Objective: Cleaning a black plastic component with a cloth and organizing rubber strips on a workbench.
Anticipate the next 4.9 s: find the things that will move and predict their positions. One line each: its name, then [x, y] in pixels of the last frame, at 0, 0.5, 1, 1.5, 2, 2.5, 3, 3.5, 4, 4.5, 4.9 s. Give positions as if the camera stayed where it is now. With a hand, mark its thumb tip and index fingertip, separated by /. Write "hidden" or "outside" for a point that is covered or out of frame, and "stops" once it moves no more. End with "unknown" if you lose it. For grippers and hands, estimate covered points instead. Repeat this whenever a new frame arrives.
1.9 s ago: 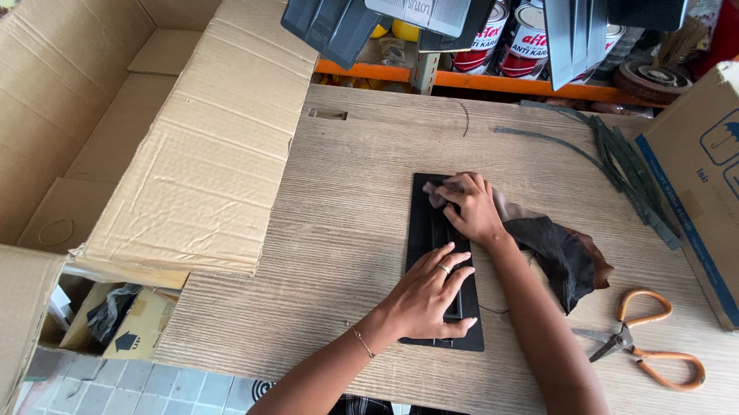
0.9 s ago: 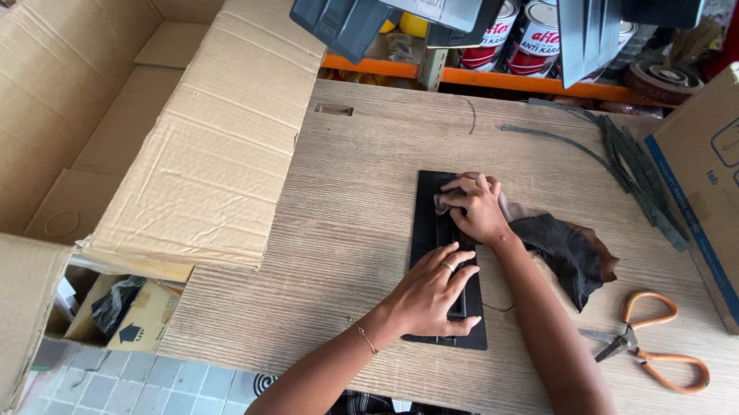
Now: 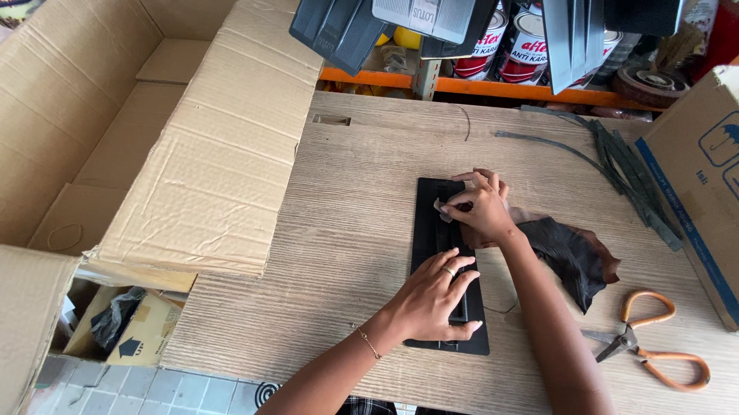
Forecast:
left hand: [477, 328]/[469, 270] [479, 331]/[474, 274] [478, 333]/[474, 277] [477, 331]/[472, 279] [479, 329]/[473, 278] [477, 334]/[472, 280] [478, 335]/[472, 282] [476, 334]/[472, 283] [472, 327]/[470, 287] [473, 329]/[470, 290] [471, 321]/[466, 282]
right hand: [447, 213]/[450, 208] [447, 210]/[450, 212] [442, 232]/[453, 236] [463, 197]/[465, 191] [457, 201]/[460, 185] [456, 211]/[450, 198] [455, 224]/[454, 219] [454, 244]/[455, 233] [445, 215]/[449, 210] [443, 193]/[450, 191] [444, 199]/[454, 196]

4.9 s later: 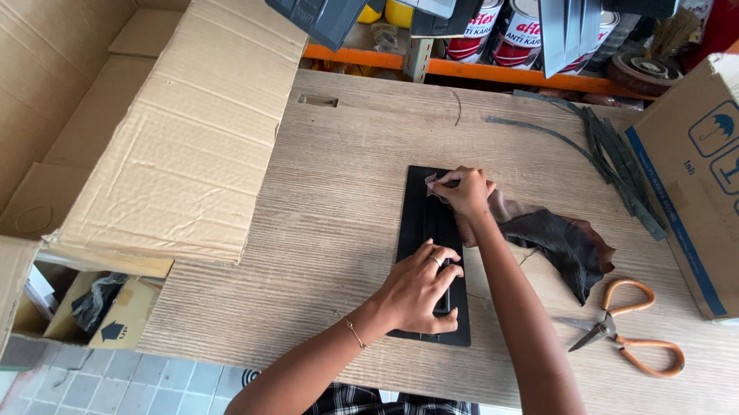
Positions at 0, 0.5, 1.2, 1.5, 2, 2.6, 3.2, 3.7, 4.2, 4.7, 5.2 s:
left hand: [455, 313]/[451, 273] [455, 318]/[457, 275] [457, 318]/[460, 275] [458, 318]/[459, 275] [468, 318]/[471, 270] [449, 339]/[464, 259] [430, 333]/[449, 256] stops
right hand: [431, 187]/[442, 184] [443, 229]/[449, 218] [445, 195]/[443, 184] [446, 202]/[441, 191] [443, 200]/[438, 182] [445, 201]/[438, 189] [443, 211]/[439, 186] [440, 200]/[439, 178] [435, 204]/[438, 181] [439, 202]/[437, 180] [443, 201]/[438, 184]

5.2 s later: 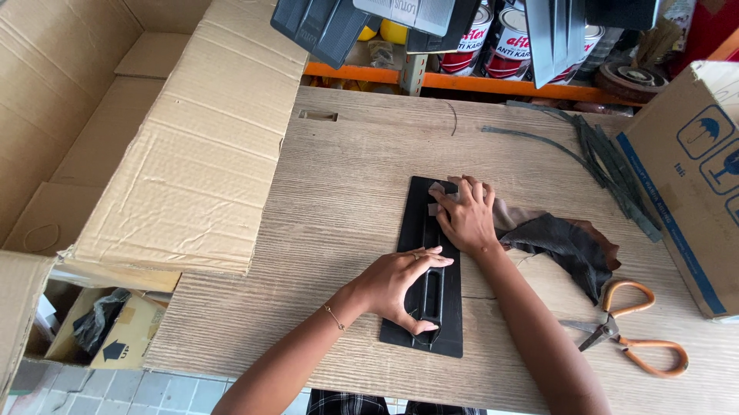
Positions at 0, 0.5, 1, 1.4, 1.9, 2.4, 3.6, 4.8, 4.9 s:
black plastic trowel: [428, 264] [429, 264] [428, 265] [426, 264] [425, 262] [424, 262] [429, 266] [417, 248] [418, 249]
left hand: [432, 334]/[446, 260] [432, 336]/[445, 261] [431, 335]/[447, 264] [430, 335]/[447, 262] [430, 330]/[447, 260] [432, 330]/[447, 258] [432, 336]/[446, 265] [416, 317]/[425, 242] [416, 317]/[425, 242]
right hand: [439, 206]/[434, 190] [440, 214]/[431, 193] [445, 217]/[431, 199] [443, 208]/[430, 197] [438, 204]/[429, 190] [443, 197]/[431, 180] [439, 224]/[442, 196] [448, 244]/[437, 230] [441, 255]/[431, 247]

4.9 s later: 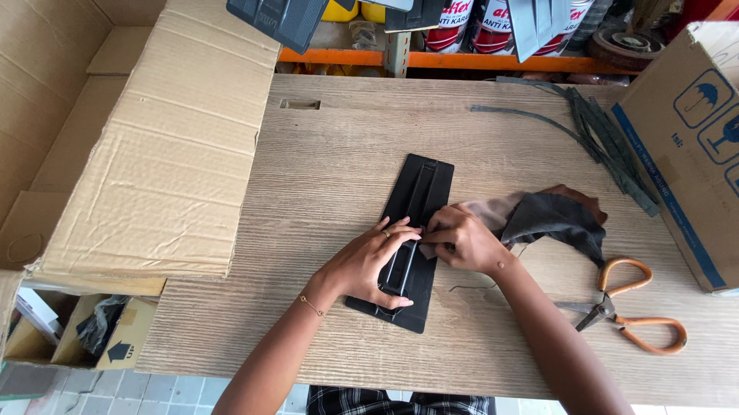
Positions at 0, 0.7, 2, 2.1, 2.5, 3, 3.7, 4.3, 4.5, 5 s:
brown and dark grey cloth: [535, 216] [536, 220] [501, 229] [509, 227] [548, 213] [468, 248] [492, 234] [492, 242] [484, 247] [531, 214]
left hand: [409, 311]/[417, 234] [402, 297]/[414, 231] [373, 285]/[407, 230] [374, 285]/[407, 230] stops
right hand: [435, 246]/[424, 238] [443, 232]/[429, 219] [392, 306]/[394, 250] [416, 304]/[403, 249] [436, 237]/[443, 194] [370, 357]/[380, 288] [391, 317]/[398, 254] [383, 341]/[391, 264] [382, 376]/[374, 283] [442, 260]/[427, 225]

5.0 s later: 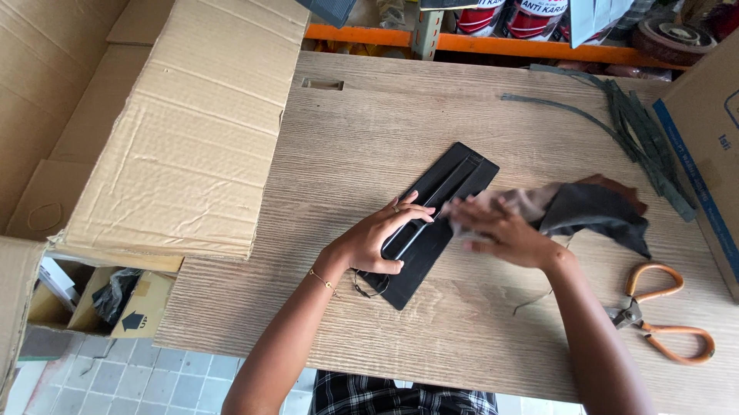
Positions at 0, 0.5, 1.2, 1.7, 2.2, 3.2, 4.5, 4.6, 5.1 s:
brown and dark grey cloth: [561, 209] [569, 206] [567, 210] [503, 242] [497, 238] [487, 246] [505, 231] [506, 234] [499, 232]
left hand: [396, 267]/[430, 220] [395, 268]/[430, 220] [390, 222]/[406, 197] [401, 234]/[420, 202] [408, 229]/[415, 203] [392, 206]/[401, 185] [399, 252]/[412, 191] [404, 254]/[414, 194] [414, 266]/[428, 199]
right hand: [463, 251]/[448, 214] [467, 232]/[455, 209] [496, 200]/[486, 191] [431, 241]/[427, 231] [417, 282]/[401, 264] [424, 299]/[430, 270] [484, 209]/[484, 174] [471, 218]/[477, 180] [466, 217]/[475, 173]

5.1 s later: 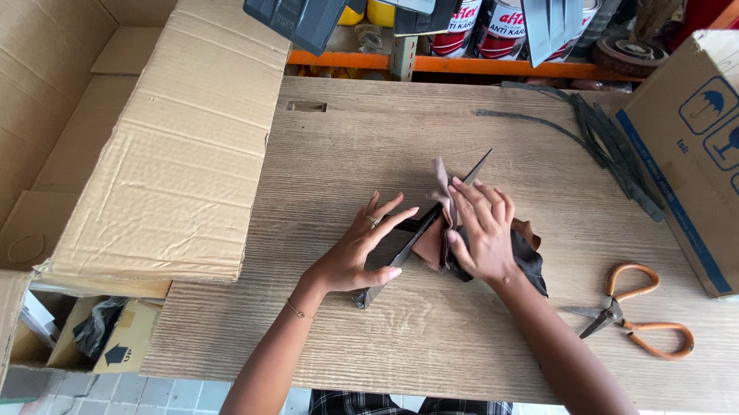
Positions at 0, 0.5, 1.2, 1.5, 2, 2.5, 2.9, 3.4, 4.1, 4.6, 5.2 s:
brown and dark grey cloth: [480, 240] [478, 237] [468, 260] [496, 232] [481, 254] [515, 229] [517, 230] [510, 241] [506, 244] [482, 256] [489, 258]
left hand: [400, 277]/[411, 211] [395, 275]/[391, 189] [393, 284]/[393, 191] [393, 284]/[393, 192] [390, 280]/[393, 195] [390, 281]/[396, 195] [389, 279]/[398, 196] [390, 267]/[398, 195] [388, 261]/[406, 204] [399, 250]/[399, 195] [405, 275]/[398, 197]
right hand: [448, 227]/[454, 185] [447, 225]/[453, 184] [432, 258]/[427, 224] [479, 207]/[482, 176] [415, 278]/[416, 230] [482, 200]/[492, 165] [485, 197]/[496, 161] [470, 218]/[473, 183] [448, 214]/[469, 178] [395, 300]/[388, 245] [400, 278]/[410, 217]

